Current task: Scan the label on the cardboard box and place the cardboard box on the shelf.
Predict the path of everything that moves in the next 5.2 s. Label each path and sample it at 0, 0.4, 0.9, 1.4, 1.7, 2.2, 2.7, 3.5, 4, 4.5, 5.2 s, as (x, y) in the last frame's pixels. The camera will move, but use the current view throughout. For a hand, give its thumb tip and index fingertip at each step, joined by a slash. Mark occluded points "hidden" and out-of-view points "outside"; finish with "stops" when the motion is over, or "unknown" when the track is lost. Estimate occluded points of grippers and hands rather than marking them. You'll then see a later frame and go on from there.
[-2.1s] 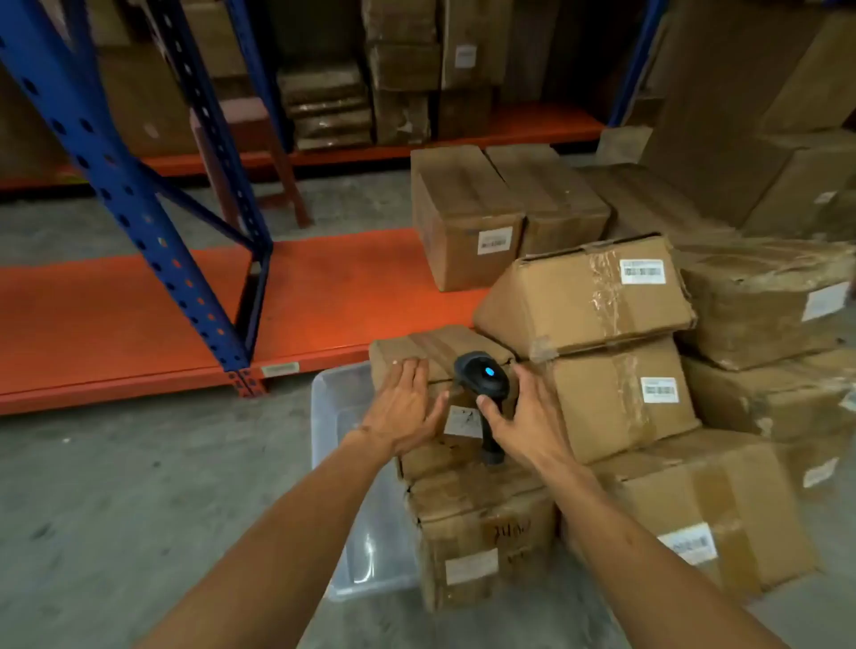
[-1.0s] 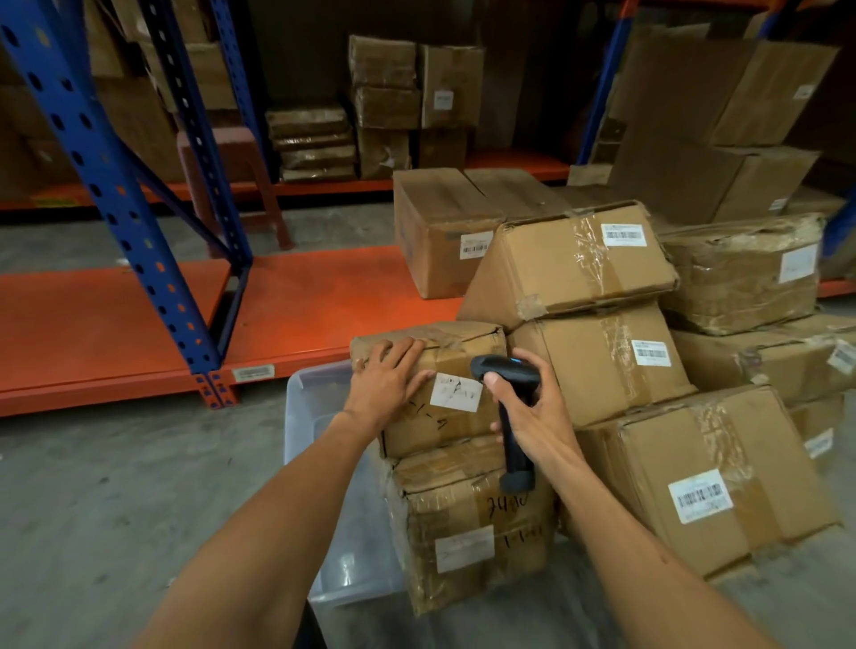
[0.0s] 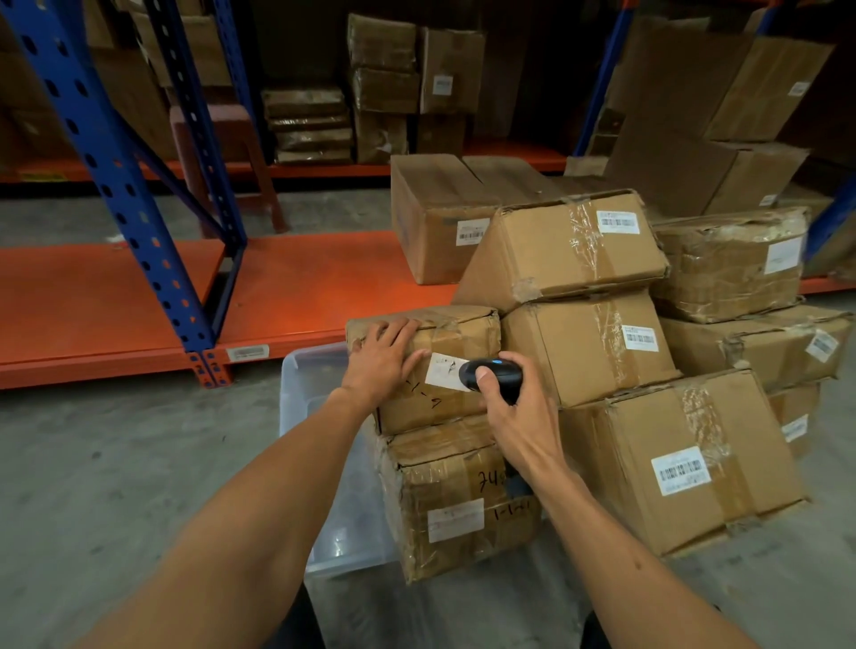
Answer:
black handheld barcode scanner: (498, 387) (494, 388) (498, 402) (485, 419) (489, 421) (487, 411) stops
small taped cardboard box with tilted white label: (425, 367) (424, 367) (406, 351) (396, 319) (401, 319) (391, 331) (394, 333) (353, 66) hidden hidden hidden
left hand: (425, 350)/(413, 324) (425, 350)/(413, 326) (387, 319)/(379, 309) (371, 274)/(372, 263) (379, 273)/(379, 265) (364, 297)/(355, 282) (375, 284)/(360, 279) (304, 27)/(300, 51) unknown
right hand: (484, 371)/(499, 353) (479, 372)/(492, 356) (473, 392)/(509, 357) (462, 410)/(491, 391) (462, 411)/(501, 387) (410, 278)/(460, 265) (419, 284)/(442, 277) (422, 75)/(461, 73) unknown

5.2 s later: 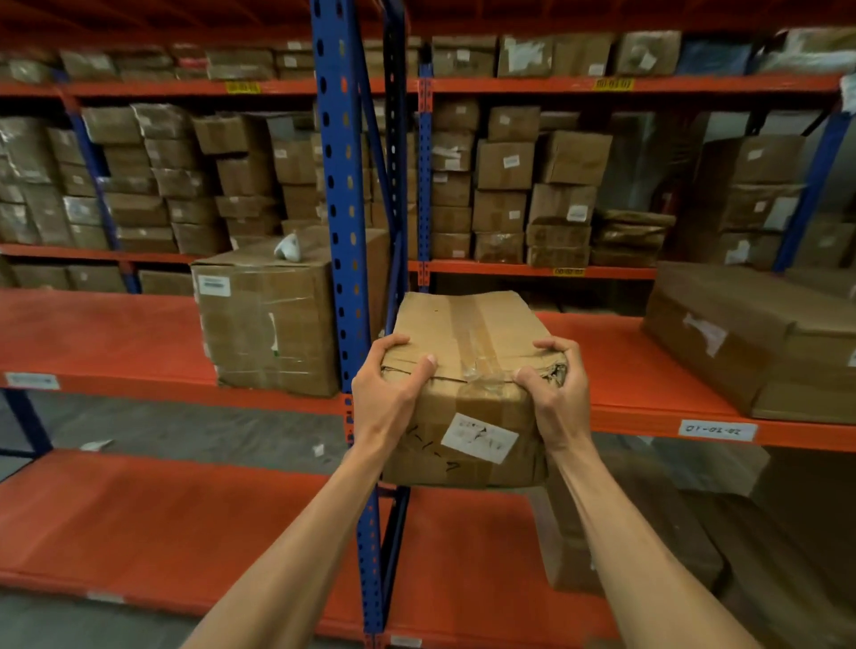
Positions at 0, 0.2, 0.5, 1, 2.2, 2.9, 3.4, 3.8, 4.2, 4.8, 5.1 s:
small taped cardboard box with tilted white label: (467, 388) (433, 349) (415, 325) (417, 318) (419, 319) (430, 345) hidden hidden hidden hidden hidden
left hand: (432, 358)/(414, 342) (414, 338)/(401, 326) (404, 328)/(392, 319) (406, 339)/(396, 323) (400, 337)/(391, 311) (475, 543)/(446, 522) outside outside outside outside outside
right hand: (517, 375)/(533, 350) (477, 352)/(492, 336) (451, 340)/(466, 327) (440, 344)/(454, 324) (431, 351)/(447, 324) (517, 546)/(535, 512) outside outside outside outside outside

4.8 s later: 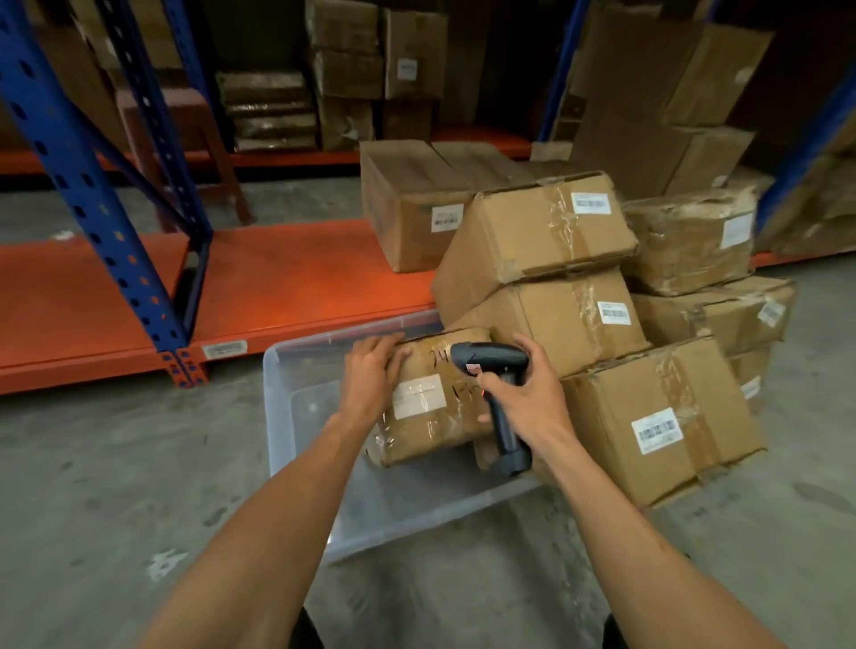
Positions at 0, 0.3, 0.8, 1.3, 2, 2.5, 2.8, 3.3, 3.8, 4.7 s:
black handheld barcode scanner: (499, 391) (475, 396) (474, 407) (459, 418) (461, 418) (461, 407) (483, 380) (577, 265) (563, 293) (569, 306)
left hand: (405, 351)/(400, 343) (406, 341)/(409, 333) (402, 355)/(407, 330) (407, 360)/(408, 334) (405, 359)/(406, 333) (405, 355)/(404, 330) (403, 352)/(403, 329) (408, 351)/(406, 327) (411, 359)/(409, 333) (398, 378)/(404, 353)
right hand: (472, 378)/(502, 338) (452, 378)/(478, 347) (451, 389)/(472, 368) (432, 414)/(454, 387) (435, 413)/(459, 385) (430, 403)/(459, 374) (458, 389)/(483, 347) (551, 263)/(585, 229) (540, 301)/(580, 259) (428, 335)/(455, 334)

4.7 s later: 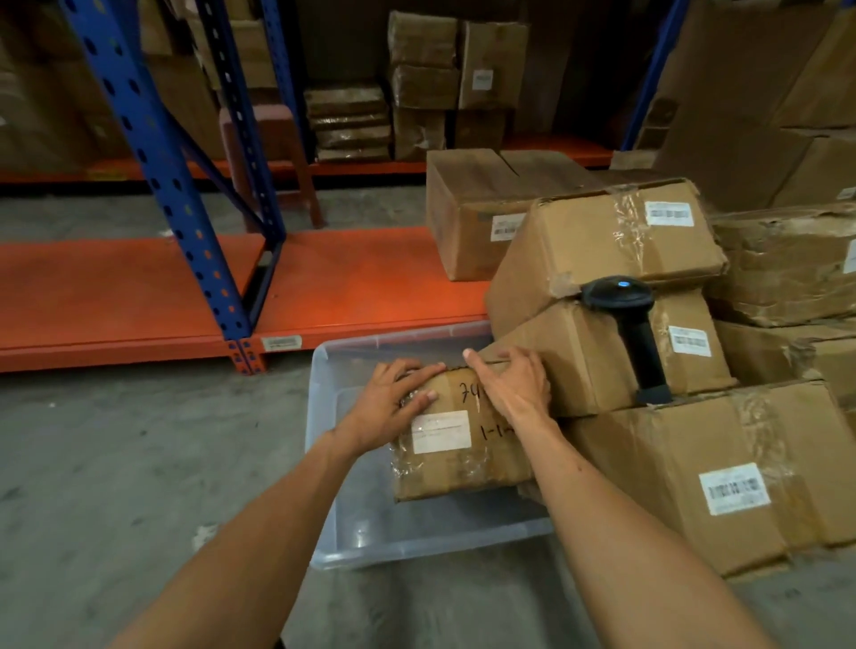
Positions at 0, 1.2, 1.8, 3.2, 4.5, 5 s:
small cardboard box with handwritten numbers: (461, 431) (416, 335) hidden outside outside outside
left hand: (431, 390)/(441, 364) (380, 312)/(352, 302) unknown
right hand: (468, 348)/(499, 350) (479, 321)/(508, 302) unknown

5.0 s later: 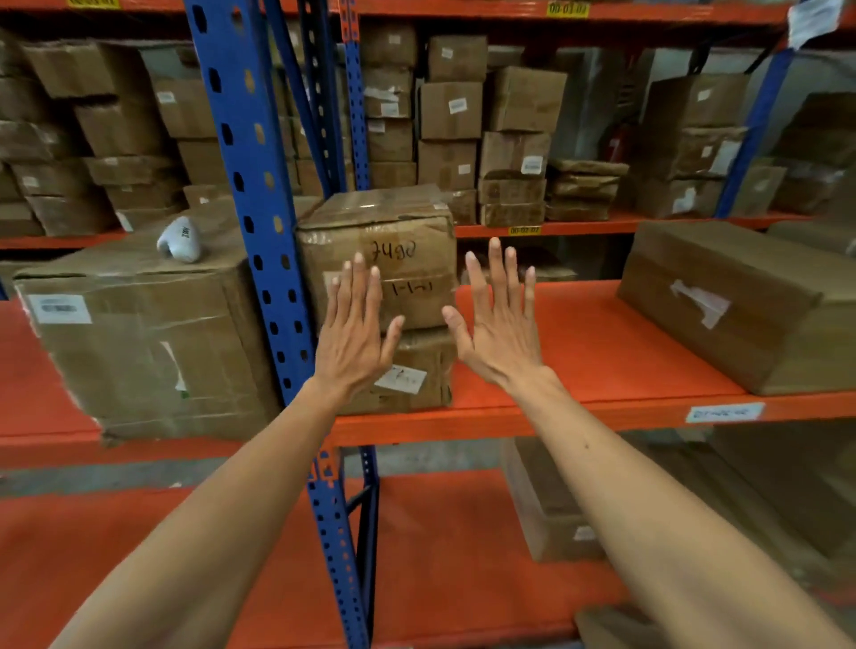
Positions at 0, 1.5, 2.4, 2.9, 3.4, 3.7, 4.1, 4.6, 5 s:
left hand: (399, 317)/(369, 270) outside outside outside outside outside outside outside/(646, 644) outside/(596, 638)
right hand: (452, 309)/(477, 257) outside outside outside outside outside outside outside outside

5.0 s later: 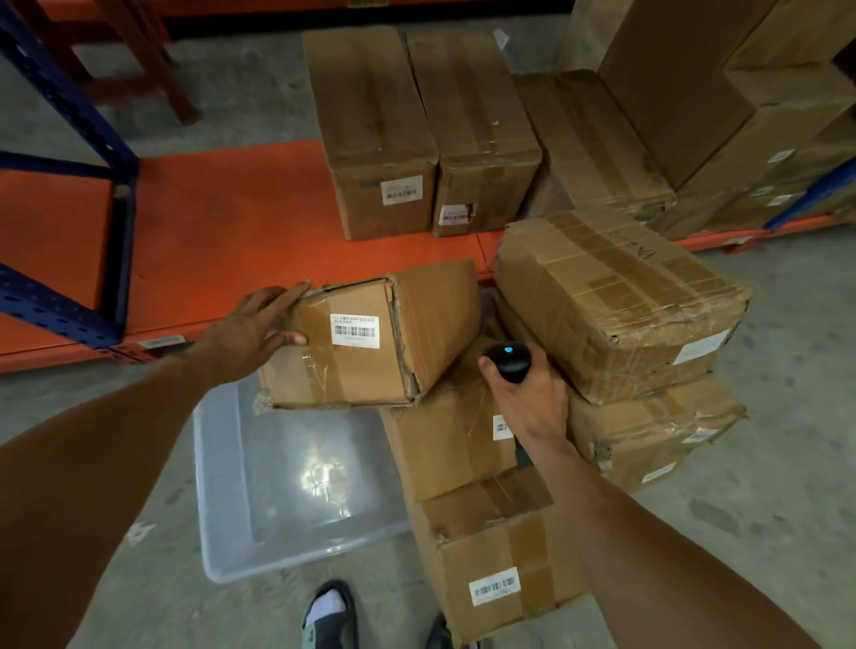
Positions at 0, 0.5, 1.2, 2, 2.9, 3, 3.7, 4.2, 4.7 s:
larger cardboard box with barcode label: (368, 339) (364, 331) (359, 322) (378, 333) (190, 298) (116, 314) hidden hidden hidden
left hand: (302, 336)/(304, 280) (306, 320)/(310, 266) (331, 308)/(330, 261) (334, 304)/(325, 295) (91, 206)/(77, 174) (3, 190)/outside unknown
right hand: (483, 358)/(523, 346) (473, 373)/(523, 344) (365, 252)/(416, 235) (417, 287)/(441, 269) (342, 225)/(383, 192) (319, 202)/(381, 167) unknown

